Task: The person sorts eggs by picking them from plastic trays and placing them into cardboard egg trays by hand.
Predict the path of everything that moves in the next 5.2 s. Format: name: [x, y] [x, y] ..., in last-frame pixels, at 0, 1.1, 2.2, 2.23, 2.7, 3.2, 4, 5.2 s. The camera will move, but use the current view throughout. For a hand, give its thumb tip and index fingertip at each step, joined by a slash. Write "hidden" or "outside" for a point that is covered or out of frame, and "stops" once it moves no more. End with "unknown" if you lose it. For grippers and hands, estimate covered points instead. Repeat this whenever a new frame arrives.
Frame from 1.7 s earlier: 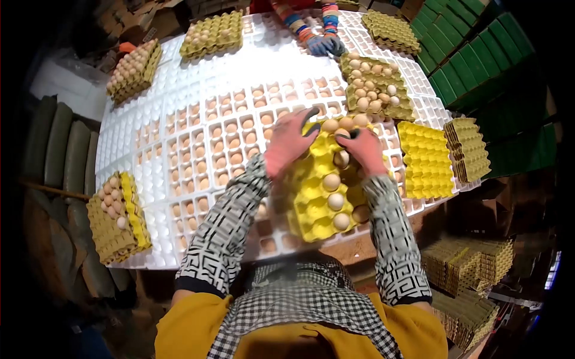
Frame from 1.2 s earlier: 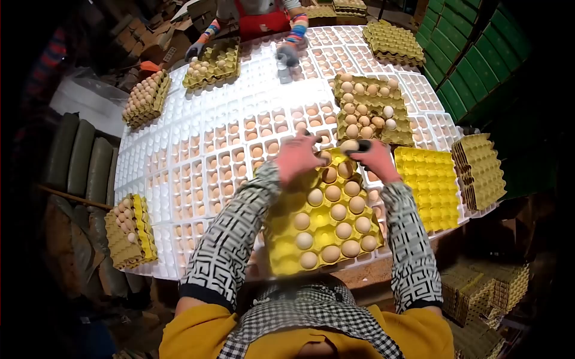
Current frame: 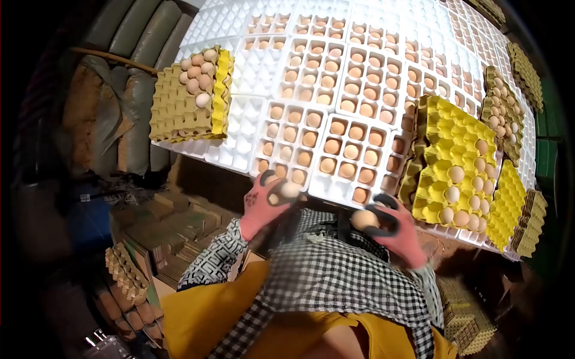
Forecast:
handful of eggs: [284, 191] [205, 161] hidden hidden hidden hidden hidden hidden
handful of brown eggs: [365, 221] [238, 139] hidden hidden hidden hidden hidden hidden
handful of eggs: hidden hidden [520, 205] [515, 198] [515, 204] [500, 193] [241, 104] [238, 119]
handful of eggs: hidden hidden [487, 158] [487, 158] [486, 148] [453, 177] [240, 127] [225, 146]
left hand: [296, 204]/[290, 180] [208, 159]/[200, 151] [483, 177]/[488, 155] [484, 177]/[488, 155] [484, 156]/[482, 137] [444, 185]/[451, 171] [253, 137]/[238, 123] [232, 153]/[218, 144]
right hand: [373, 236]/[375, 208] [236, 145]/[231, 131] [523, 193]/[518, 189] [520, 186]/[515, 186] [518, 199]/[516, 189] [499, 201]/[507, 194] [244, 112]/[246, 95] [239, 130]/[234, 110]

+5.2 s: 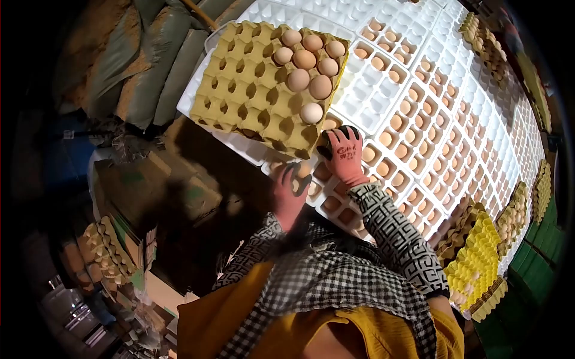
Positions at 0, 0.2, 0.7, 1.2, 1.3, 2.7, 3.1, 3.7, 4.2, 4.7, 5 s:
handful of eggs: [303, 171] [301, 168] [290, 168] hidden hidden hidden hidden hidden hidden hidden hidden
handful of eggs: hidden hidden hidden hidden hidden [485, 294] [462, 287] [376, 98] [360, 98] hidden hidden
handful of eggs: hidden hidden hidden hidden hidden [463, 298] [476, 304] [455, 214] [389, 77] hidden hidden
left hand: [309, 182]/[295, 164] [309, 182]/[295, 164] [304, 175]/[298, 165] [374, 121]/[378, 112] [380, 120]/[382, 110] [487, 298]/[487, 292] [455, 288]/[460, 283] [381, 110]/[377, 87] [365, 109]/[365, 91] [368, 110]/[368, 97] [447, 268]/[460, 261]
right hand: [324, 156]/[328, 131] [327, 167]/[331, 145] [318, 209]/[321, 191] [402, 259]/[416, 243] [428, 277]/[444, 267] [458, 302]/[468, 298] [472, 315]/[475, 307] [460, 223]/[461, 207] [381, 72]/[395, 67] [423, 168]/[438, 145] [456, 306]/[467, 297]

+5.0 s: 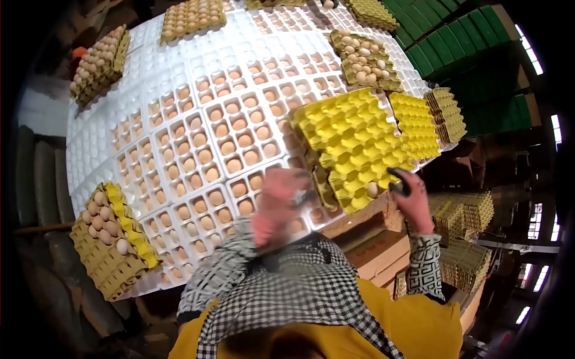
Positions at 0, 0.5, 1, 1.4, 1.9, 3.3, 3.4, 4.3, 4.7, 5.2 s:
yellow egg tray: [352, 145] [370, 140] [416, 125] stops
olive cardboard egg tray: hidden hidden [359, 141] [348, 147] [312, 159] [202, 173] stops
pale egg: [372, 189] [380, 177] [298, 178] [309, 191] hidden [162, 188] [178, 194] hidden hidden hidden
handful of brown eggs: hidden hidden [333, 178] [333, 178] [333, 178] [333, 178] [209, 196] [144, 182] [93, 205] [102, 209]
cream egg: hidden hidden [382, 175] [382, 175] [382, 175] [382, 175] [382, 175] [272, 166] [267, 185] [246, 190]
left hand: [310, 198]/[310, 179] [379, 188]/[379, 160] [292, 174]/[295, 166] [323, 192]/[311, 183] [289, 212]/[273, 194] [169, 205]/[173, 186] [176, 212]/[185, 200] [86, 203]/[91, 188] [65, 216]/[72, 208] [72, 221]/[79, 216]
right hand: [394, 190]/[391, 170] [406, 189]/[403, 165] [433, 156]/[430, 143] [389, 141]/[383, 140] [385, 152]/[374, 145] [265, 188]/[255, 174] [275, 199]/[264, 184] [229, 185]/[237, 166] [249, 207]/[255, 181] [214, 227]/[215, 223]

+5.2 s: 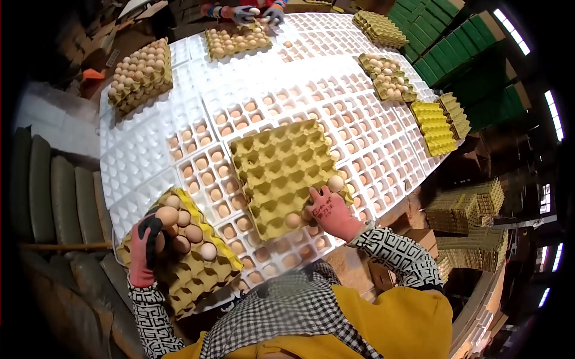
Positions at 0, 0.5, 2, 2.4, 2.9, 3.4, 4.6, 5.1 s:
handful of brown eggs: [165, 218] [100, 210] hidden hidden hidden hidden hidden hidden
brown egg: [308, 214] [232, 186] hidden hidden hidden hidden hidden hidden
brown egg: [293, 220] [293, 220] [295, 221] [217, 244] [184, 221] [152, 195] hidden hidden
whitish egg: [208, 251] [208, 251] hidden [208, 252] [196, 232] hidden hidden hidden
handful of eggs: hidden hidden hidden [154, 220] [113, 220] [101, 192] hidden hidden
handful of brown eggs: hidden hidden hidden hidden hidden hidden [134, 210] [151, 182]
handful of brown eggs: hidden hidden hidden hidden hidden [147, 233] [147, 233] [164, 234]
left hand: [155, 220]/[161, 215] [95, 211]/[102, 211] [238, 216]/[236, 200] [170, 253]/[166, 229] [118, 222]/[123, 213] [103, 199]/[101, 193] [114, 198]/[112, 195] [160, 255]/[154, 232]
right hand: [316, 216]/[315, 212] [231, 196]/[230, 179] [304, 224]/[295, 208] [226, 256]/[206, 246] [207, 248]/[191, 232] [153, 206]/[147, 179] [114, 173]/[113, 161] [158, 192]/[149, 169]

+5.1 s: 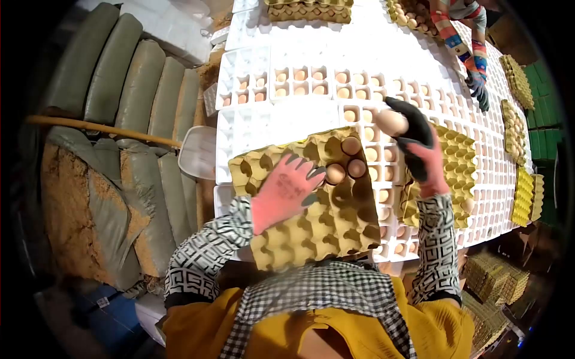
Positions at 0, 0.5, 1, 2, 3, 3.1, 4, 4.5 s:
tan cardboard egg tray: [305, 199] [305, 199] [305, 199] [305, 199] [491, 207] [487, 203] stops
handful of brown eggs: [392, 123] [376, 132] [288, 112] hidden hidden hidden hidden hidden
handful of brown eggs: [323, 175] [335, 171] [225, 86] hidden hidden hidden hidden hidden
handful of eggs: hidden hidden hidden hidden [329, 159] [329, 159] [314, 139] [289, 118]
handful of eggs: hidden hidden hidden hidden [348, 157] [348, 157] [348, 121] [306, 112]
left hand: [308, 198]/[318, 169] [332, 192]/[325, 168] [227, 86]/[218, 85] [221, 167]/[221, 158] [338, 174]/[334, 155] [329, 177]/[319, 160] [316, 148]/[307, 131] [292, 122]/[292, 112]
right hand: [398, 141]/[389, 105] [372, 152]/[369, 124] [295, 121]/[293, 96] [250, 100]/[242, 78] [483, 210]/[490, 198] [436, 202]/[442, 181] [348, 135]/[352, 111] [316, 116]/[312, 110]

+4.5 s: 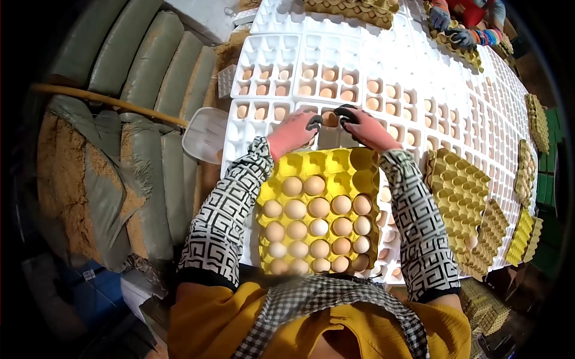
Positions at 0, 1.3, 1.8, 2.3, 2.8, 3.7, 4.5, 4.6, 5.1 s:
handful of eggs: [303, 186] [311, 182] [292, 180] [227, 148] [252, 142] hidden hidden hidden hidden
handful of eggs: [351, 205] [352, 211] [319, 208] [252, 142] [314, 120] hidden hidden hidden hidden
white egg: [318, 227] [318, 227] [318, 227] [318, 227] [318, 227] [329, 222] [340, 230] [340, 230] hidden
handful of eggs: hidden hidden hidden [289, 209] [289, 209] [294, 206] [262, 203] [237, 210] [229, 193]
left hand: [315, 127]/[316, 116] [311, 205]/[315, 177] [290, 201]/[283, 172] [223, 148]/[215, 138] [255, 157]/[254, 138] [293, 227]/[303, 204] [244, 211]/[246, 198] [216, 208]/[235, 205] [219, 202]/[215, 187]
right hand: [344, 126]/[339, 118] [359, 218]/[360, 199] [323, 222]/[323, 206] [256, 146]/[247, 138] [310, 109]/[302, 107] [333, 242]/[332, 219] [284, 250]/[278, 235] [284, 241]/[278, 230] [231, 206]/[230, 199]

